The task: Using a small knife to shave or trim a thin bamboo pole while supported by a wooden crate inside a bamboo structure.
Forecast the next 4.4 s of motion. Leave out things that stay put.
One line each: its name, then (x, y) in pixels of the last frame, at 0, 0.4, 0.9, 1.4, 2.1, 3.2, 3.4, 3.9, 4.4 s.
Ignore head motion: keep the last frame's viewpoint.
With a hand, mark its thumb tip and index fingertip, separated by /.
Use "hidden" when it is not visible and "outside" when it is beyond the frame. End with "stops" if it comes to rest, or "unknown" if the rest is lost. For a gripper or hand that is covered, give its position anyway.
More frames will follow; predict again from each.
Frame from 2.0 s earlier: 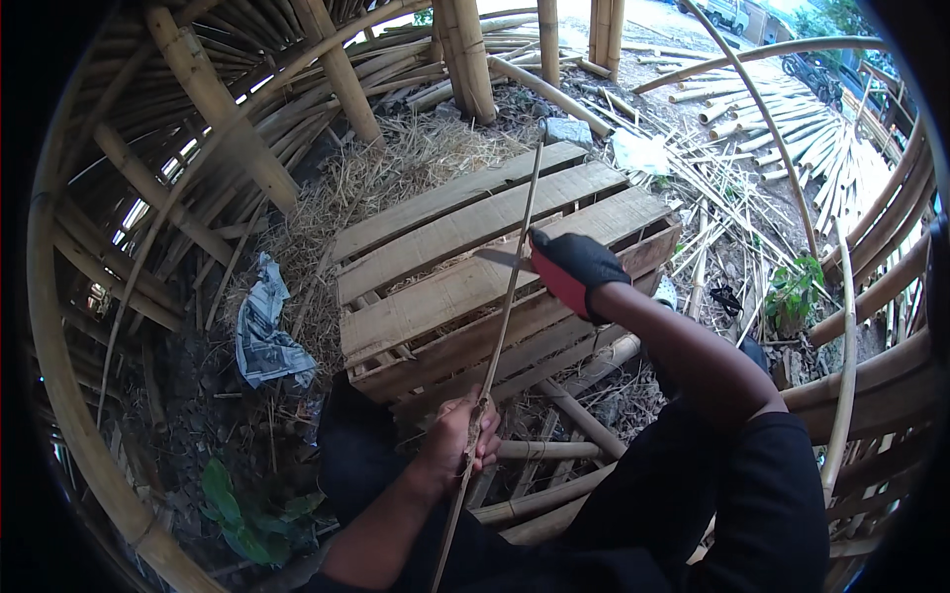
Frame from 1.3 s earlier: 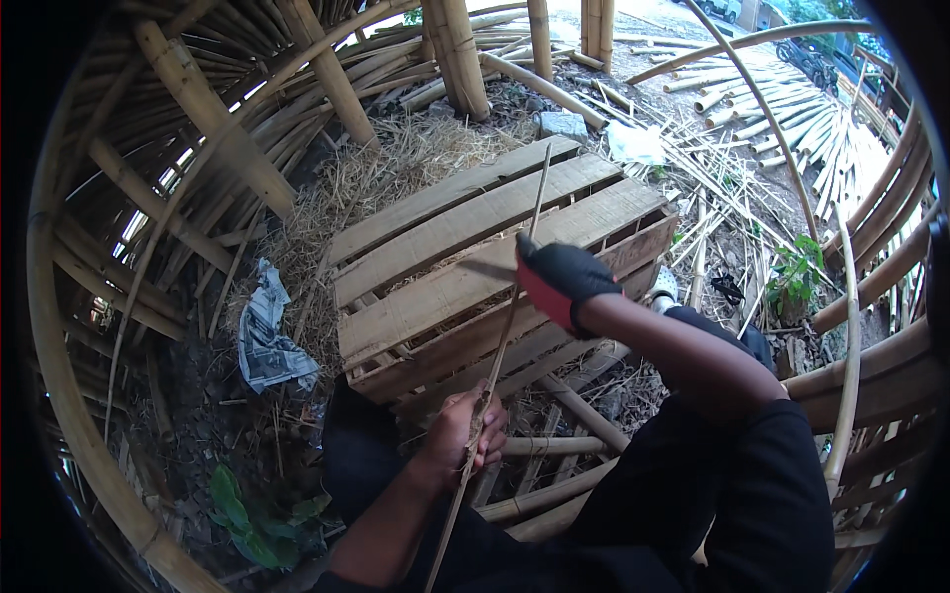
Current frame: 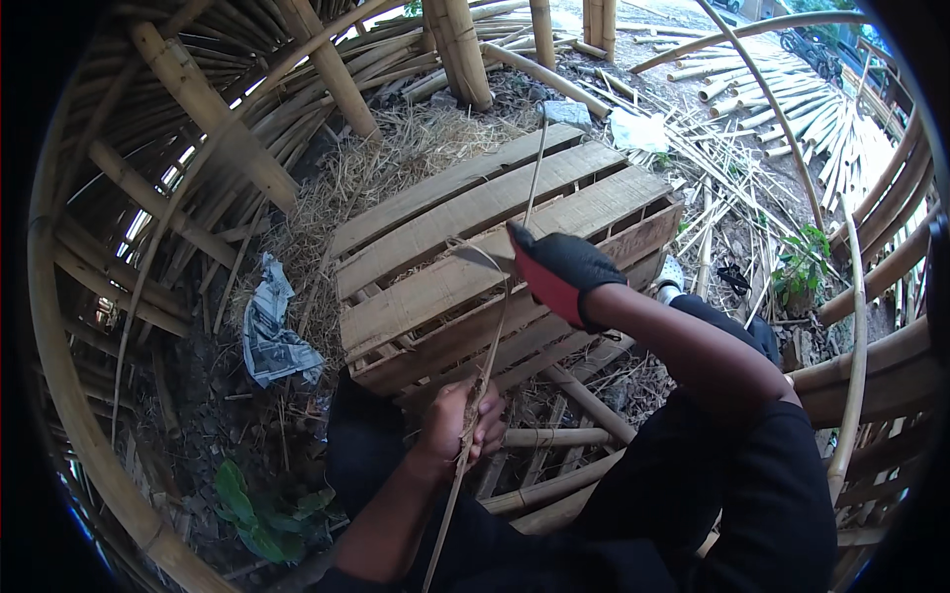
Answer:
thin bamboo strip: (491, 356) (481, 344) (489, 342) (487, 346) (485, 343) (474, 348) (475, 345) (483, 351) (487, 361)
small knife: (505, 265) (484, 313) (478, 319) (470, 334) (471, 324) (463, 339) (469, 345) (465, 348) (470, 358)
left hand: (476, 374)/(481, 402) (465, 365)/(474, 393) (471, 361)/(484, 399) (465, 358)/(481, 396) (460, 352)/(477, 395) (455, 352)/(475, 389) (454, 354)/(472, 392) (463, 355)/(481, 391) (470, 365)/(487, 394)
right hand: (510, 238)/(533, 290) (507, 253)/(514, 303) (494, 317)/(477, 299) (495, 340)/(465, 297) (483, 307)/(474, 314) (468, 307)/(453, 331) (469, 312)/(456, 358) (492, 342)/(460, 300) (467, 334)/(453, 336)

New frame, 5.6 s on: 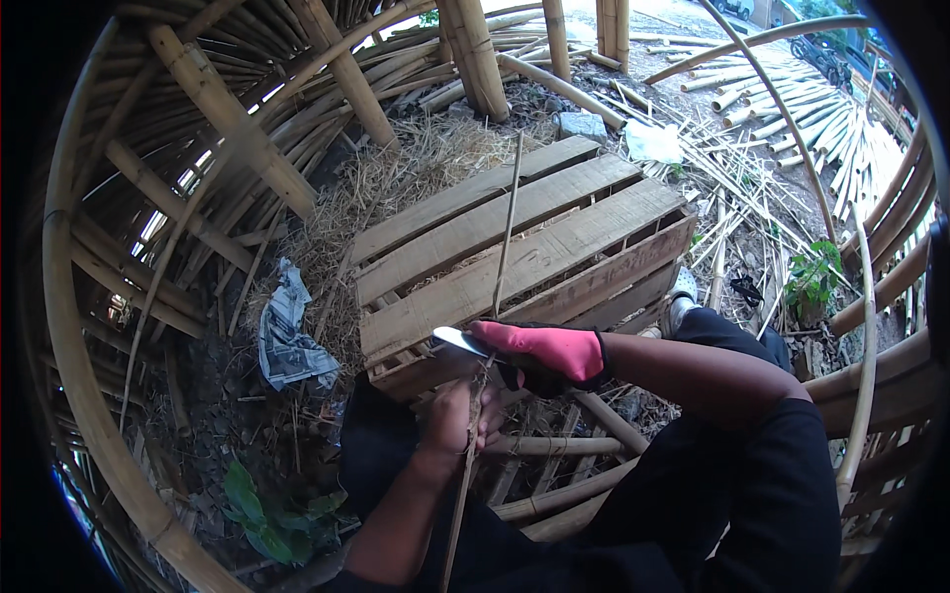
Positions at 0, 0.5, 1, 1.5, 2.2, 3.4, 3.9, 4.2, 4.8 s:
thin bamboo strip: (485, 368) (471, 361) (477, 363) (505, 351) (470, 355) (465, 352) (508, 370) (514, 382) (522, 386)
small knife: (481, 347) (479, 328) (479, 361) (492, 379) (575, 354) hidden (514, 342) (506, 372) (513, 368)
left hand: (470, 365)/(483, 397) (459, 360)/(470, 390) (462, 363)/(478, 391) (485, 373)/(504, 390) (462, 357)/(476, 390) (455, 359)/(466, 390) (500, 388)/(504, 406) (504, 406)/(508, 419) (504, 412)/(508, 436)
right hand: (487, 316)/(497, 377) (498, 337)/(506, 353) (499, 352)/(502, 369) (495, 359)/(484, 351) (568, 360)/(526, 339) (620, 341)/(631, 322) (531, 349)/(541, 339) (528, 375)/(552, 361) (524, 336)/(563, 347)

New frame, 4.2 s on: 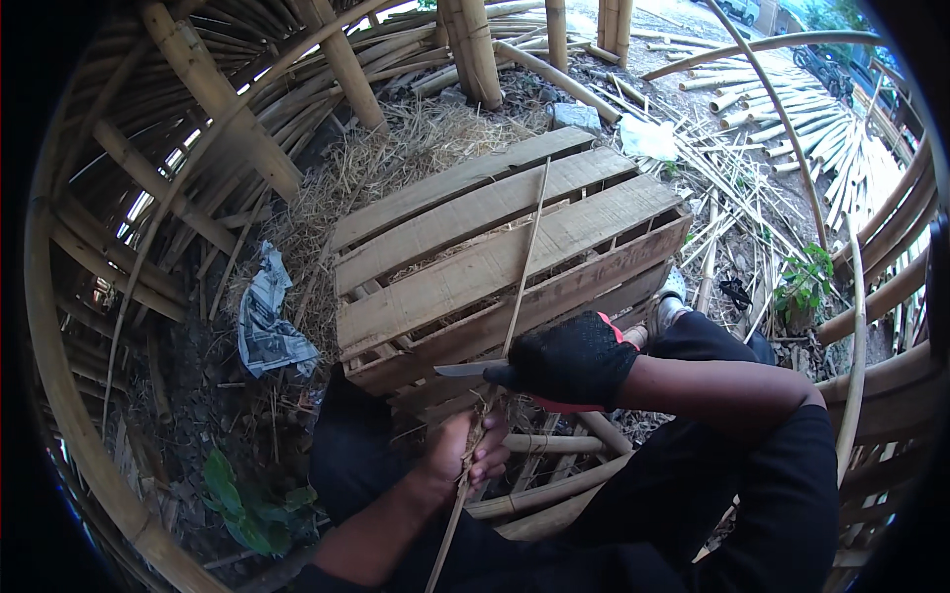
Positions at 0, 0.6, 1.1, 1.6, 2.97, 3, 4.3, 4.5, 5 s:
small knife: (487, 369) (495, 365) (495, 362) (503, 343) (606, 134) (608, 134) (530, 266) (557, 212) (577, 179)
left hand: (485, 404)/(488, 418) (484, 411)/(488, 437) (482, 415)/(485, 442) (480, 413)/(483, 444) (485, 406)/(488, 434) stops
right hand: (510, 374)/(535, 360) (508, 333)/(548, 345) (506, 325)/(544, 339) (508, 311)/(547, 321) (592, 144)/(627, 159) (590, 145)/(627, 160) (548, 247)/(541, 234) (561, 207)/(564, 198) (582, 169)/(609, 174)

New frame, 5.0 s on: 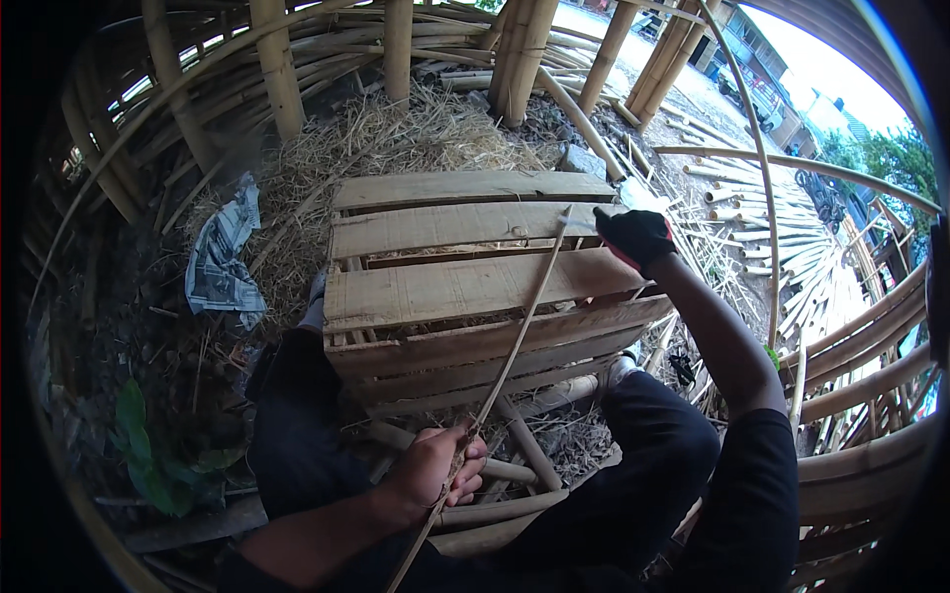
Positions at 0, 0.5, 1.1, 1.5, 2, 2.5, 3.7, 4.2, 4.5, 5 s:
thin bamboo strip: (494, 391) (499, 389) (514, 393) (502, 404) (489, 381) (476, 402) (468, 432) stops
small knife: (588, 225) (548, 224) (522, 319) (477, 390) (504, 360) (483, 371) (551, 256) (544, 248) (548, 246) (546, 255)
left hand: (463, 415)/(467, 450) (468, 412)/(473, 443) (478, 425)/(485, 462) (492, 405)/(503, 444) (479, 394)/(486, 424) (466, 399)/(468, 437) (459, 416)/(459, 459) (465, 413)/(460, 452) stops
right hand: (599, 218)/(617, 231) (564, 218)/(577, 215) (534, 314)/(531, 305) (497, 371)/(523, 345) (528, 369)/(547, 345) (503, 374)/(507, 363) (562, 232)/(576, 280) (557, 229)/(571, 256) (569, 225)/(576, 256) (568, 235)/(573, 263)

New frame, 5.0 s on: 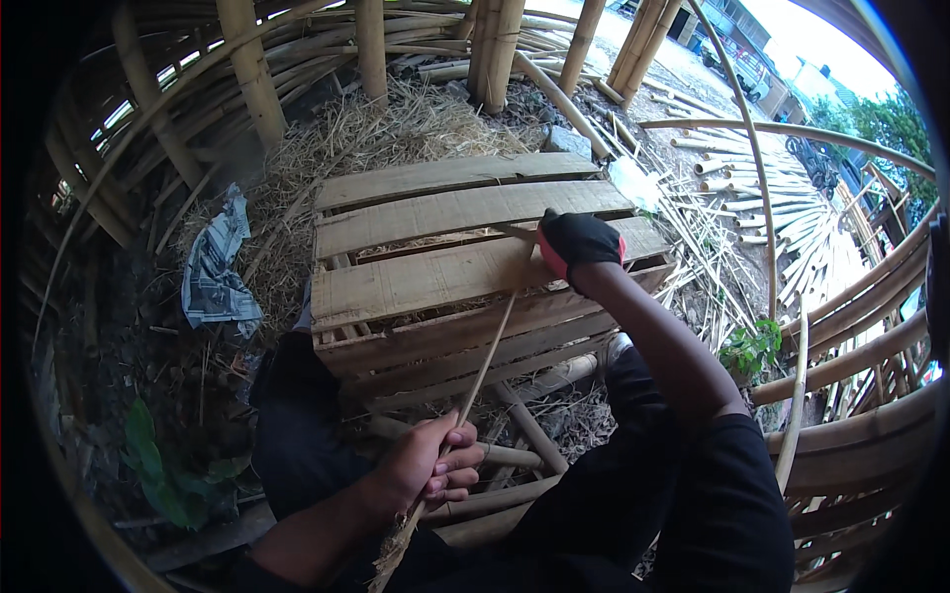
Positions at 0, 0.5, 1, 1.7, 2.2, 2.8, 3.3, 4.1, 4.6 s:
thin bamboo strip: (460, 423) (459, 418) (460, 418) (464, 417) (462, 422) (466, 422) (462, 421) (464, 412) (470, 386)
small knife: (531, 236) (520, 247) (518, 253) (530, 250) (522, 272) (518, 278) (493, 302) (481, 316) (477, 310)
left hand: (456, 405)/(449, 438) (457, 403)/(448, 437) (457, 405)/(448, 438) (459, 408)/(450, 442) (455, 413)/(445, 450) (459, 417)/(449, 454) (456, 405)/(449, 440) (462, 392)/(458, 426) (462, 378)/(461, 415)
right hand: (551, 213)/(560, 241) (547, 216)/(558, 240) (549, 219)/(559, 246) (547, 239)/(560, 264) (554, 252)/(566, 276) (553, 243)/(558, 276) (526, 258)/(542, 296) (518, 282)/(527, 307) (497, 286)/(501, 312)

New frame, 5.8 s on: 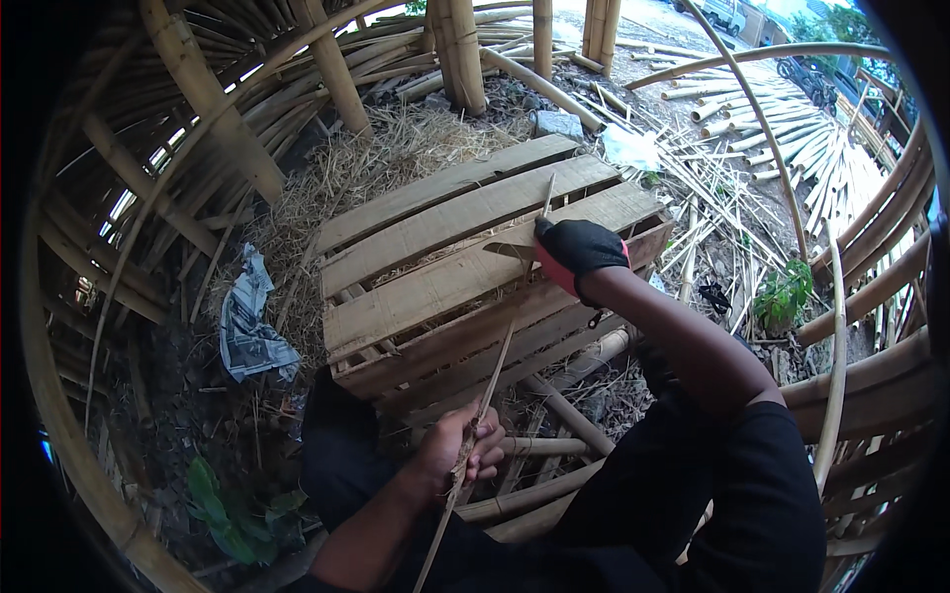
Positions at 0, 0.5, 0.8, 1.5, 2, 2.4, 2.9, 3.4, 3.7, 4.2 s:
thin bamboo strip: (493, 382) (481, 382) (477, 384) (477, 384) (474, 384) (476, 382) (475, 382) (475, 381) (470, 381) (502, 338)
small knife: (527, 254) (501, 279) (509, 272) (483, 319) (479, 312) (500, 280) (488, 294) (478, 304) (461, 318) (524, 236)
right hand: (532, 234)/(549, 263) (520, 245)/(538, 274) (511, 250)/(537, 283) (496, 269)/(521, 303) (503, 265)/(528, 297) (501, 267)/(526, 289) (499, 278)/(516, 283) (489, 276)/(512, 296) (480, 303)/(489, 297) (531, 204)/(541, 263)

